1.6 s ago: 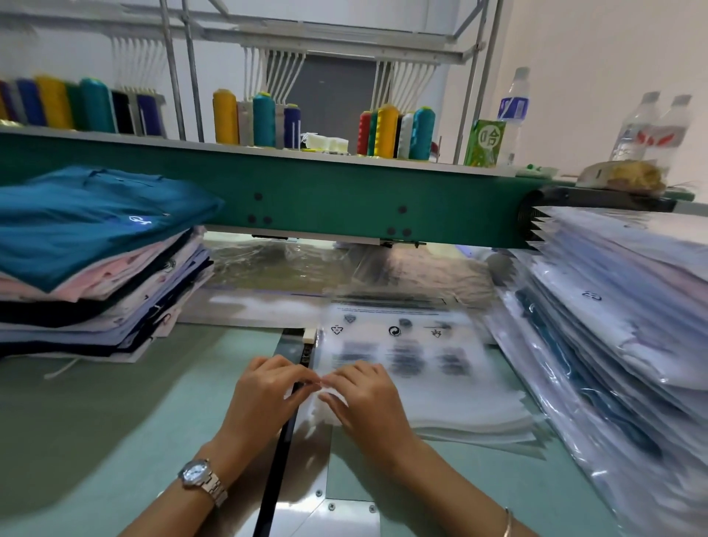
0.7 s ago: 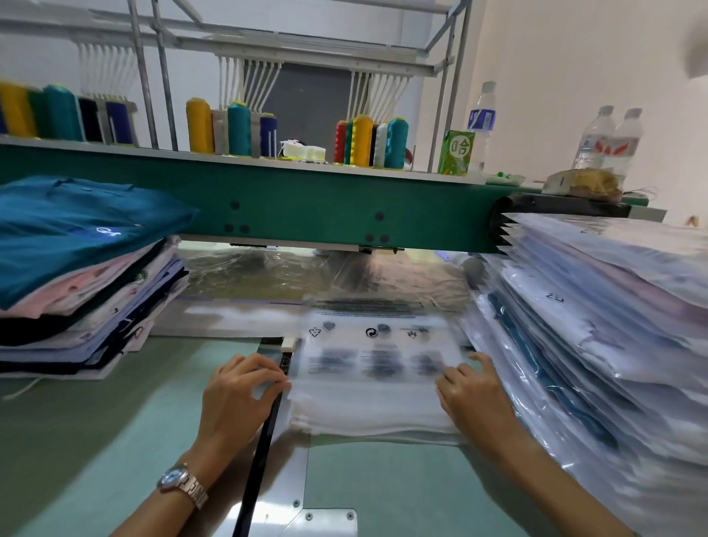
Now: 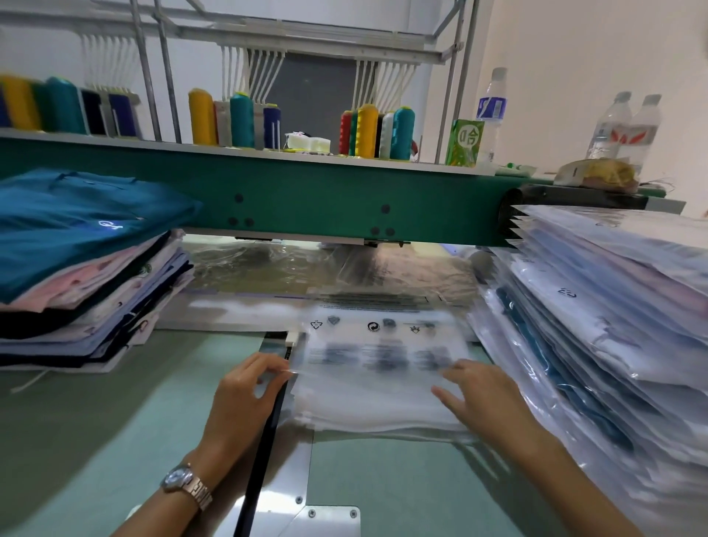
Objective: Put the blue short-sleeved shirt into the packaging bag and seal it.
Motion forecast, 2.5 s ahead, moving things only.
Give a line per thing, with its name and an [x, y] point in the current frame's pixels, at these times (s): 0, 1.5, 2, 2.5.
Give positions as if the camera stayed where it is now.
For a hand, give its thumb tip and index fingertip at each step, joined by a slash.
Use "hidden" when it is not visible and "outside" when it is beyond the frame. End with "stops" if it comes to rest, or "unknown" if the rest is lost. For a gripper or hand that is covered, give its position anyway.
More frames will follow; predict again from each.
left hand: [288, 379]/[288, 371] [368, 432]/[364, 394] [244, 360]/[262, 340] outside/[36, 253]
right hand: [431, 381]/[438, 374] [394, 368]/[387, 341] [385, 396]/[371, 372] [302, 353]/[296, 331]

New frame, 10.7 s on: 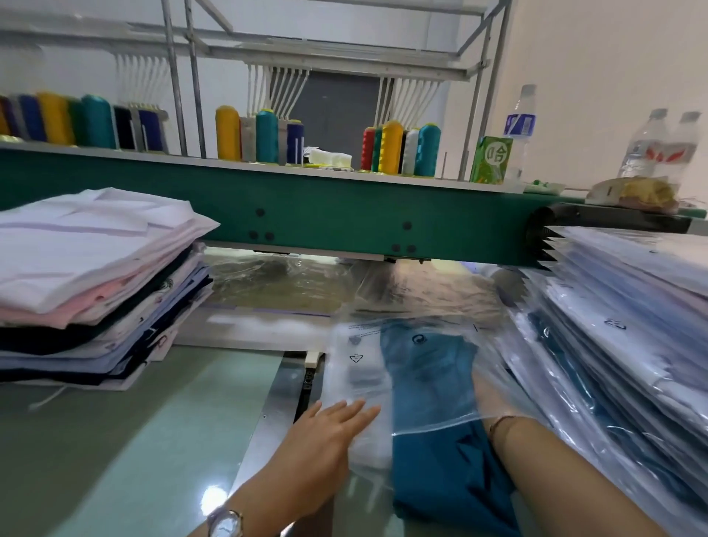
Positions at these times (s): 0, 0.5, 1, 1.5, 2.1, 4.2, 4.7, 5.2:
blue short-sleeved shirt: hidden [449, 402] [441, 412] [441, 406] [436, 405] [432, 376] [425, 392] [424, 397]
clear plastic zip bag: [418, 374] [418, 376] [423, 384] [423, 388] [426, 396] [422, 370] [423, 393] [425, 401]
left hand: [326, 437]/[379, 385] [337, 427]/[384, 371] [355, 421]/[383, 373] [379, 420]/[378, 380] [380, 422]/[379, 376] [423, 455]/[438, 419] [360, 483]/[323, 393] [348, 483]/[327, 399]

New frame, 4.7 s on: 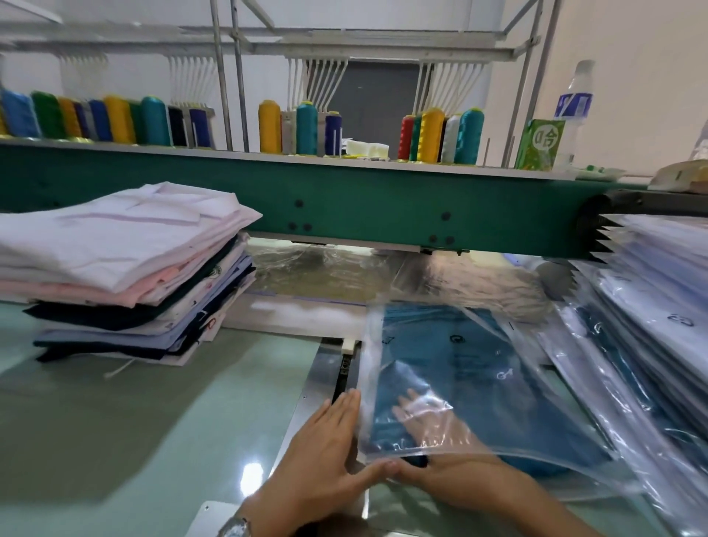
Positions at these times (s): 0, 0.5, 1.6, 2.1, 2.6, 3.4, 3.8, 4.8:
blue short-sleeved shirt: [465, 385] [467, 393] [448, 390] [444, 393] [450, 391] stops
clear plastic zip bag: [465, 385] [467, 393] [449, 386] [449, 391] [457, 390] [462, 405] [452, 390] [446, 395]
left hand: [399, 468]/[362, 380] [388, 467]/[367, 385] [391, 475]/[400, 417] [433, 477]/[406, 445] [410, 450]/[406, 442] [426, 349]/[429, 330] [438, 336]/[425, 303] [409, 324]/[391, 310]
right hand: [383, 461]/[391, 395] [394, 447]/[370, 409] [421, 337]/[436, 316] [489, 351]/[508, 353] [463, 366]/[485, 347] [447, 337]/[412, 342] [429, 302]/[427, 289] [471, 328]/[483, 319]

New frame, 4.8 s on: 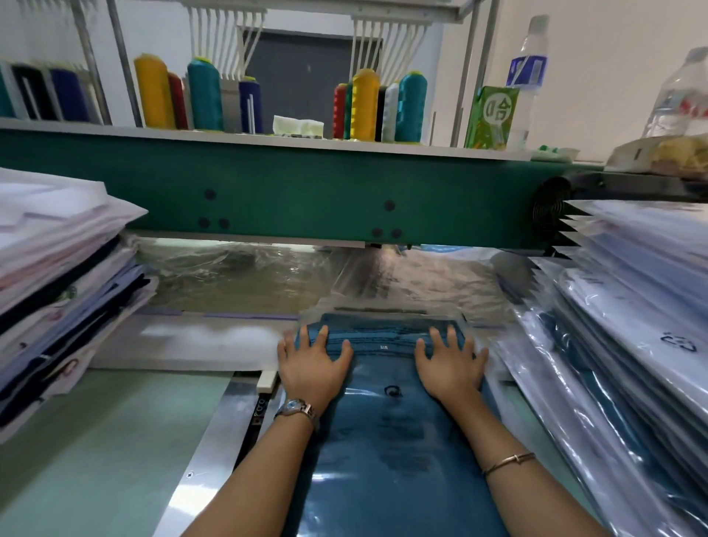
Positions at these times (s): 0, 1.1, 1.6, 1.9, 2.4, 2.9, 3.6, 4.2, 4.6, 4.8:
blue short-sleeved shirt: [393, 426] [393, 426] [393, 426] [393, 426] [393, 426] [393, 426] [393, 426] [391, 445] [389, 438] [390, 438]
clear plastic zip bag: [393, 426] [397, 436] [396, 449] [400, 456] [397, 458] [405, 461] [399, 471] [392, 451] [389, 444] [390, 444]
left hand: [346, 342]/[325, 324] [382, 513]/[371, 440] outside/[432, 494] outside outside outside outside [278, 433]/[272, 415] [282, 426]/[287, 413] [282, 430]/[294, 409]
right hand: [420, 340]/[434, 326] [405, 444]/[408, 409] [549, 513]/[527, 475] outside/[573, 510] outside/[562, 515] outside outside [515, 457]/[508, 438] [503, 449]/[479, 425] [499, 441]/[473, 423]

